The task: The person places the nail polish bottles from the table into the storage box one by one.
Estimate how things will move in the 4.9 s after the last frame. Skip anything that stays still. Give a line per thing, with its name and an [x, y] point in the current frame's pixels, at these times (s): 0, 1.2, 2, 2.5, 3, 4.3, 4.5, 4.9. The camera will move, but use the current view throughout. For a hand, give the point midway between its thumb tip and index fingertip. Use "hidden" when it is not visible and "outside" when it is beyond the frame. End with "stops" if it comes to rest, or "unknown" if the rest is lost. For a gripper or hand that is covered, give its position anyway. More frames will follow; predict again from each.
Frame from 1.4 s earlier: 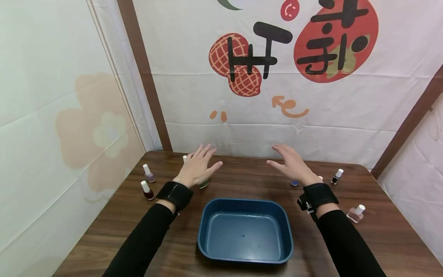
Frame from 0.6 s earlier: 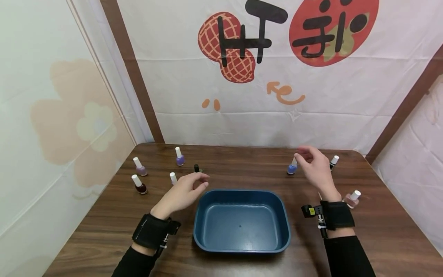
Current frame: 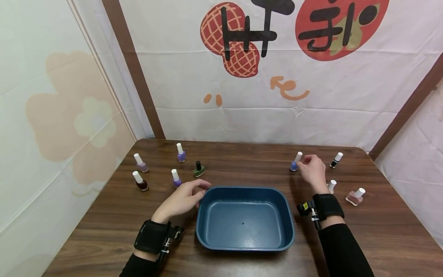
blue nail polish bottle with white cap: [296, 162] [291, 163] [290, 162] [290, 163] [289, 161] [273, 151] [268, 150] [255, 150]
right hand: [293, 159] [286, 162] [287, 162] [286, 162] [285, 162] [272, 152] [269, 151] [257, 152]

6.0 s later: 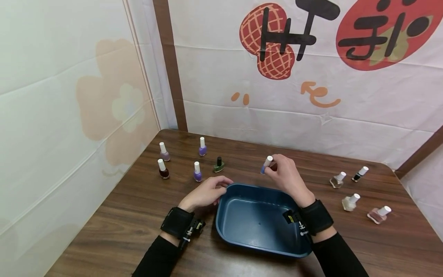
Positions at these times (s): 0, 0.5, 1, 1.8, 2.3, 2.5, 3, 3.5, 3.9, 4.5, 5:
blue nail polish bottle with white cap: [266, 165] [258, 171] [249, 178] [243, 185] [240, 189] [238, 190] [236, 194] stops
right hand: [256, 168] [249, 173] [241, 180] [235, 187] [230, 191] [229, 192] [226, 196] stops

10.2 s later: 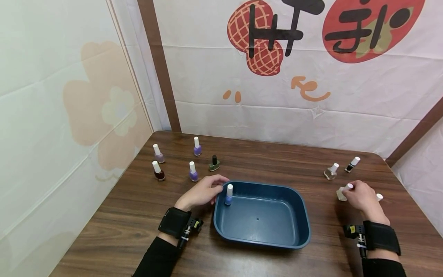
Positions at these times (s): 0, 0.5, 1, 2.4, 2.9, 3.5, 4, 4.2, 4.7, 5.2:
cream nail polish bottle with white cap: [344, 192] [344, 192] [344, 192] [337, 186] [332, 183] [323, 180] [315, 177] [311, 177] [301, 175] [289, 176]
right hand: [337, 190] [337, 191] [337, 190] [330, 185] [325, 182] [315, 179] [308, 175] [304, 173] [293, 172] [282, 173]

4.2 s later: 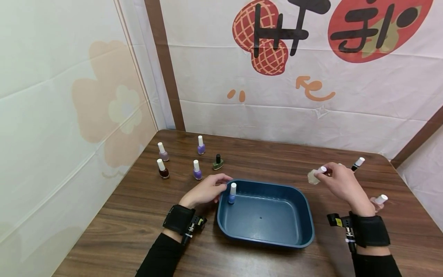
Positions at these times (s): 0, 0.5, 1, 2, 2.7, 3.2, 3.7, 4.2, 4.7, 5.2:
cream nail polish bottle with white cap: [316, 176] [305, 174] [294, 175] [274, 179] [264, 181] [258, 185] [253, 189] [250, 192] [247, 196] [247, 197]
right hand: [308, 173] [297, 171] [286, 172] [266, 177] [254, 179] [248, 182] [244, 187] [239, 191] [237, 194] [237, 196]

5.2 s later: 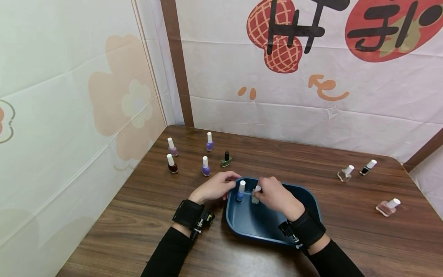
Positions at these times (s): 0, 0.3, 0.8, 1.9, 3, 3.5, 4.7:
right hand: [246, 194] [246, 194] [247, 195] [248, 196] [294, 166] [324, 164] [342, 170]

